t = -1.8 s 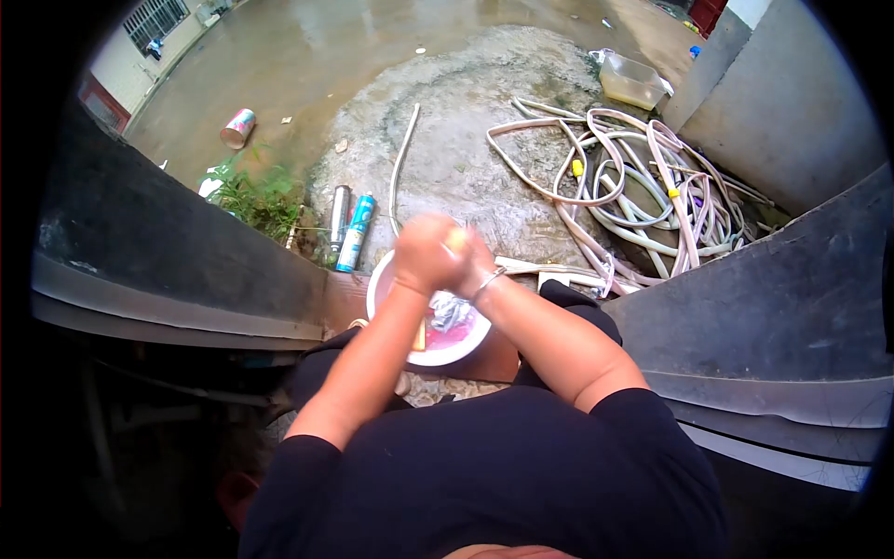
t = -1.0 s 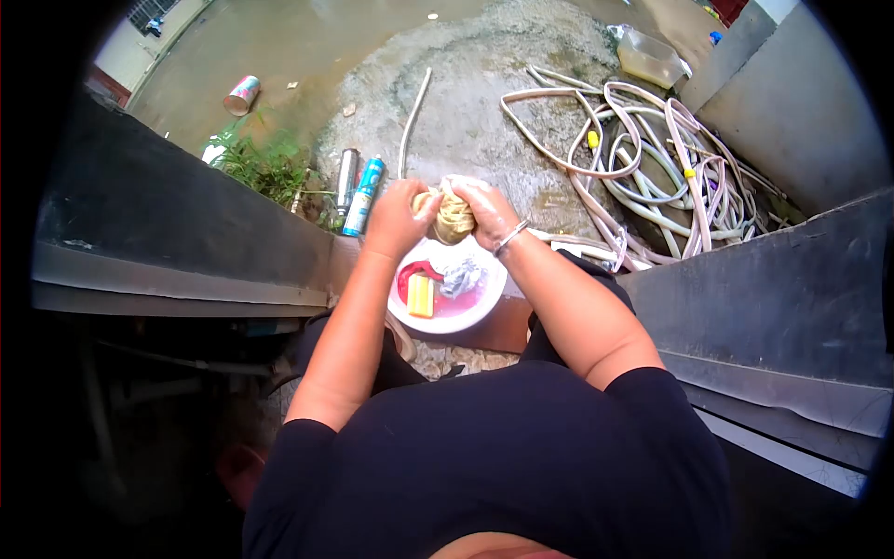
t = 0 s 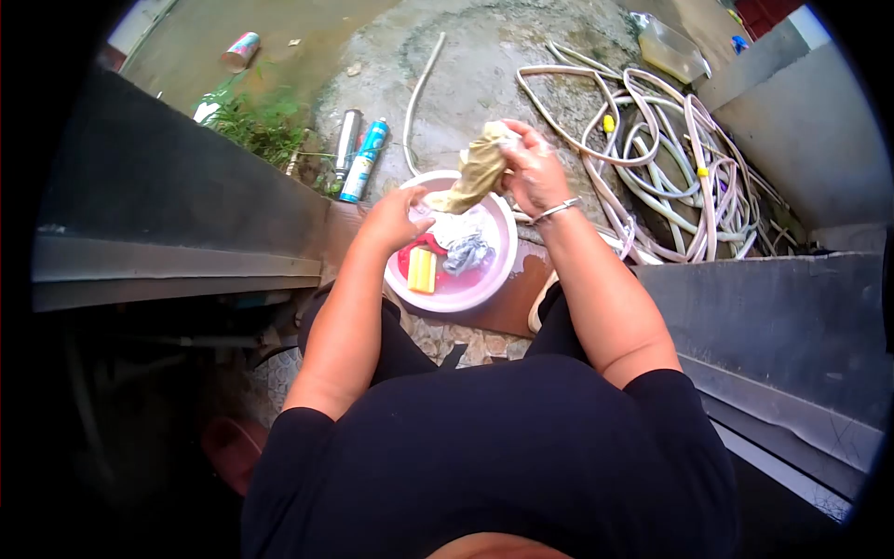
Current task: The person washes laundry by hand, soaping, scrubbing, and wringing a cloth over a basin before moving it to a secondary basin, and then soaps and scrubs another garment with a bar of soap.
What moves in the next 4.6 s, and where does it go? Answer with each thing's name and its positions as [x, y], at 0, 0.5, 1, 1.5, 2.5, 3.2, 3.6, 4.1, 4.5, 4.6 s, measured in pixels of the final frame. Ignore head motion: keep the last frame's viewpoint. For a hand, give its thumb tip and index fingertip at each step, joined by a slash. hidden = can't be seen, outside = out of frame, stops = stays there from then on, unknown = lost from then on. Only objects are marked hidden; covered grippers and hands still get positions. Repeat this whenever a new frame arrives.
yellow cloth: [478, 169] [429, 182] [453, 199] [471, 207] [424, 202] [439, 200] [441, 204] [443, 208] stops
left hand: [428, 219]/[420, 189] [430, 180]/[424, 162] [460, 199]/[459, 174] [457, 231]/[465, 179] [425, 207]/[416, 199] [431, 225]/[426, 213] [425, 234]/[421, 223] [425, 236]/[421, 226] [421, 243]/[416, 233] [423, 244]/[417, 235]
right hand: [501, 142]/[500, 122] [456, 197]/[460, 175] [452, 217]/[453, 205] [475, 203]/[470, 192] [425, 238]/[439, 198] [432, 227]/[428, 203] [440, 230]/[431, 202] [441, 233]/[431, 208] stops

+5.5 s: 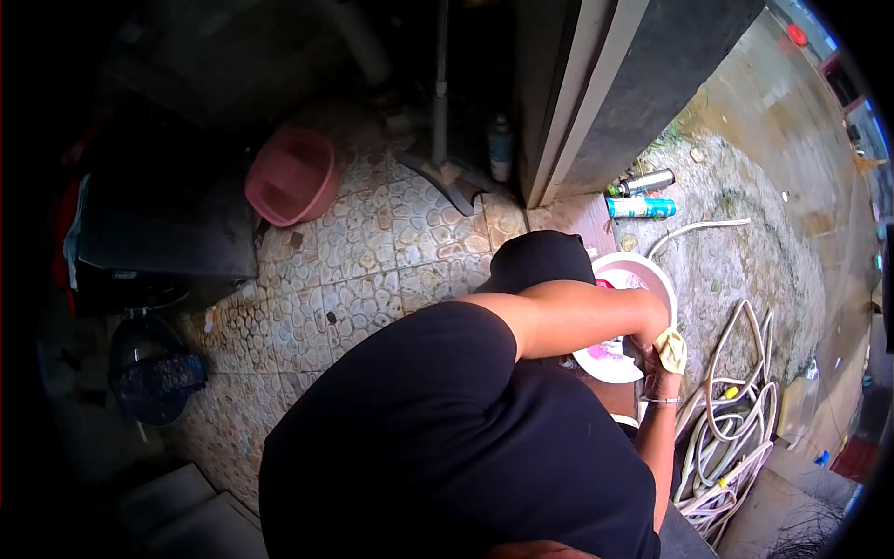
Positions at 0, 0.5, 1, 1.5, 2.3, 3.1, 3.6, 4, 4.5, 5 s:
yellow cloth: [670, 349] [663, 353] [665, 346] [650, 338] [615, 291] hidden hidden [614, 309] [605, 317] [602, 319]
pink basin with built-in washboard: [292, 176] [292, 176] [292, 176] [292, 176] [292, 176] [303, 184] [315, 200] [316, 206] [303, 212] [312, 221]
left hand: [646, 358]/[643, 340] [634, 356]/[634, 340] [613, 242]/[604, 230] [405, 216]/[397, 219] [330, 199]/[314, 194] [339, 210]/[332, 211] [364, 232]/[362, 231] [369, 237]/[365, 237] [342, 223]/[338, 225] [351, 234]/[344, 236]
right hand: [650, 346]/[665, 328] [642, 346]/[657, 329] [655, 337]/[659, 329] [637, 337]/[640, 325] [608, 309]/[613, 302] [591, 304]/[597, 298] [598, 315]/[601, 306] [602, 327]/[608, 318] stops

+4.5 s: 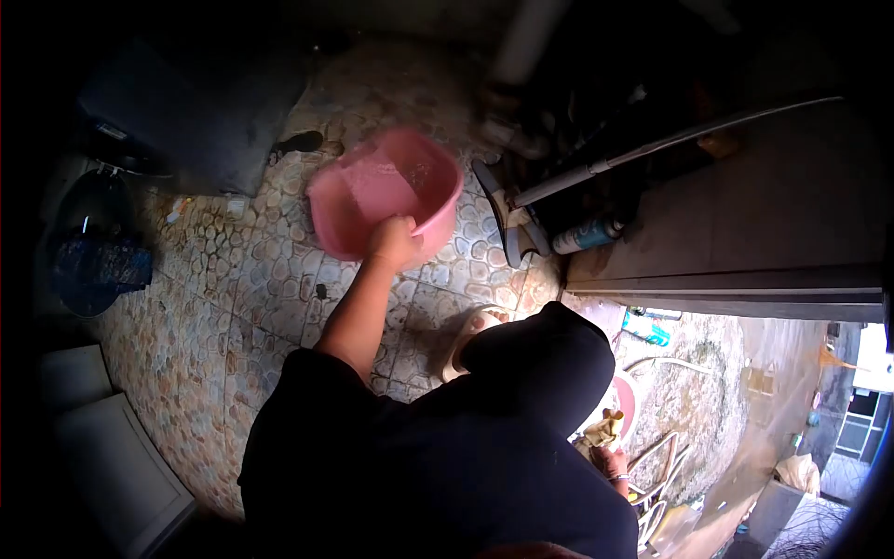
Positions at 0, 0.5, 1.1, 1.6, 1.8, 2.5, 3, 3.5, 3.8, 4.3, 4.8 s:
yellow cloth: [602, 432] [602, 437] [606, 441] [605, 449] [605, 449] [609, 466] [610, 463] [611, 457] [661, 429] [706, 358] [449, 255]
pink basin with built-in washboard: [384, 194] [393, 213] [398, 249] [382, 246] [360, 238] [394, 240] [444, 268] [456, 281] [472, 266] stops
left hand: [419, 231]/[411, 228] [425, 251]/[413, 247] [423, 282]/[410, 275] [360, 224]/[341, 234] [330, 209]/[314, 222] [388, 222]/[366, 224] [494, 332]/[489, 322] [509, 334]/[505, 325] [608, 324]/[608, 307] [681, 345]/[692, 330] [446, 252]/[437, 240]
right hand: [599, 443]/[601, 434] [598, 443]/[601, 433] [601, 445]/[603, 434] [600, 450]/[603, 441] [600, 451]/[605, 440] [600, 465]/[600, 457] [601, 468]/[603, 458] [601, 464]/[605, 454] [649, 436]/[659, 426] [691, 368]/[700, 348] [634, 427]/[634, 420]

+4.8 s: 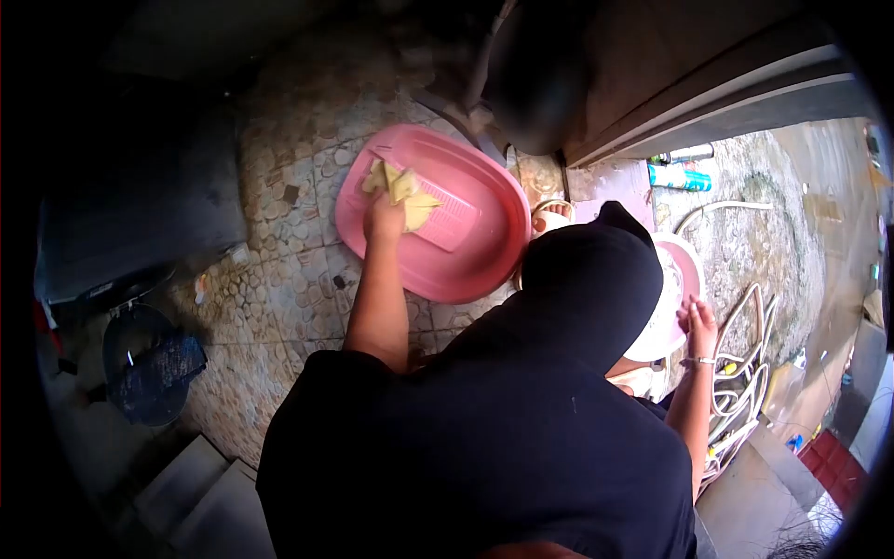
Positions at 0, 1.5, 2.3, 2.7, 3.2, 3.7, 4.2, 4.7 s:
yellow cloth: [402, 196] [447, 207] stops
grey garment: hidden [629, 310] [629, 310] [626, 306] [641, 326] [722, 346] [731, 326] [738, 324]
left hand: [404, 193]/[394, 187] [595, 144]/[588, 134] [712, 291]/[715, 278] [701, 279]/[704, 266] [715, 308]/[721, 294] [720, 357]/[734, 343] [751, 343]/[750, 335] [754, 324]/[748, 315]
right hand: [692, 301]/[691, 292] [665, 365]/[665, 359] [666, 323]/[670, 319] [649, 309]/[654, 303] [666, 327]/[663, 330] [753, 367]/[752, 359] [719, 348]/[721, 334] [756, 360]/[752, 361]

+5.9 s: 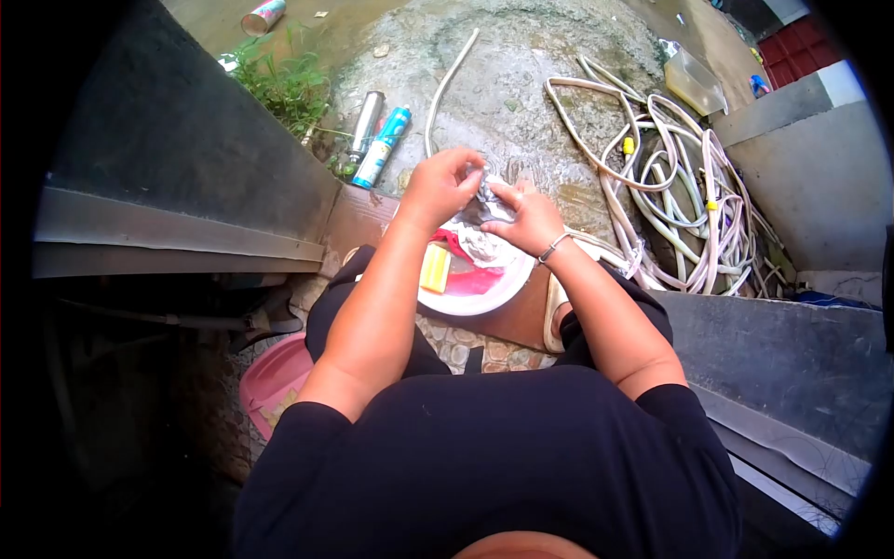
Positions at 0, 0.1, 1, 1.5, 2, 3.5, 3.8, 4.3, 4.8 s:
grey garment: [486, 198] [489, 199] [492, 193] [463, 171] [480, 180] [519, 166] [515, 167] [486, 192] [500, 188]
left hand: [478, 173]/[479, 162] [480, 173]/[480, 162] [476, 171]/[471, 181] [433, 142]/[428, 143] [480, 177]/[475, 163] [445, 181]/[443, 174] [435, 170]/[442, 158] [437, 172]/[446, 169] [465, 212]/[450, 214]
right hand: [491, 223]/[494, 187] [488, 225]/[492, 201] [512, 182]/[500, 177] [527, 198]/[525, 203] [489, 191]/[481, 191] [572, 144]/[555, 122] [566, 146]/[543, 126] [502, 194]/[498, 166] [530, 175]/[523, 158]

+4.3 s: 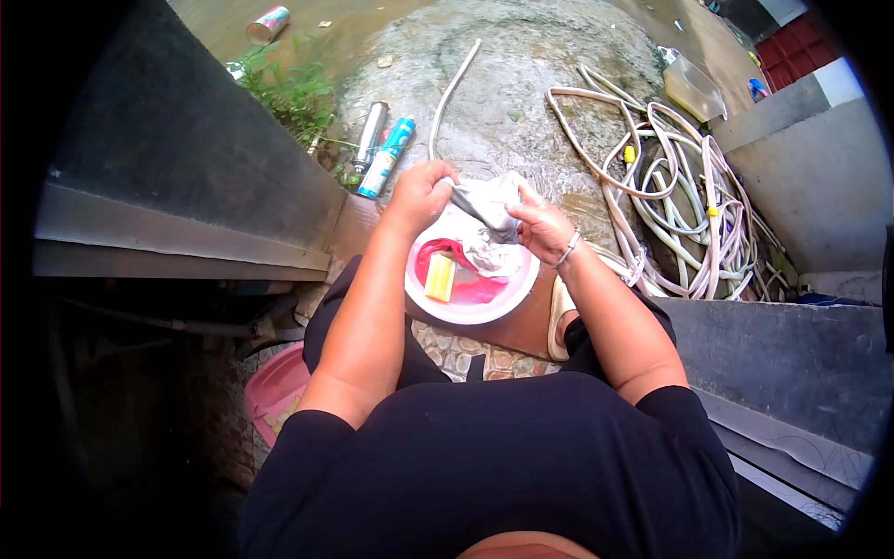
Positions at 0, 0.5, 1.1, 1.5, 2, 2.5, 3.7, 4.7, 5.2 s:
grey garment: [492, 201] [505, 198] [483, 224] [486, 224] [469, 208] [468, 199] [479, 185] [471, 201] [418, 196]
left hand: [444, 182]/[453, 180] [472, 221]/[456, 224] [484, 241]/[478, 224] [474, 216]/[472, 208] [459, 180]/[454, 183] [458, 179]/[438, 188] [448, 179]/[433, 168] [448, 179]/[429, 189] [423, 191]/[406, 200]
right hand: [508, 204]/[503, 176] [535, 184]/[528, 168] [491, 233]/[479, 188] [490, 219]/[478, 200] [480, 254]/[487, 250] [511, 215]/[513, 215] [548, 189]/[547, 197] [518, 224]/[520, 196] [455, 271]/[467, 264]

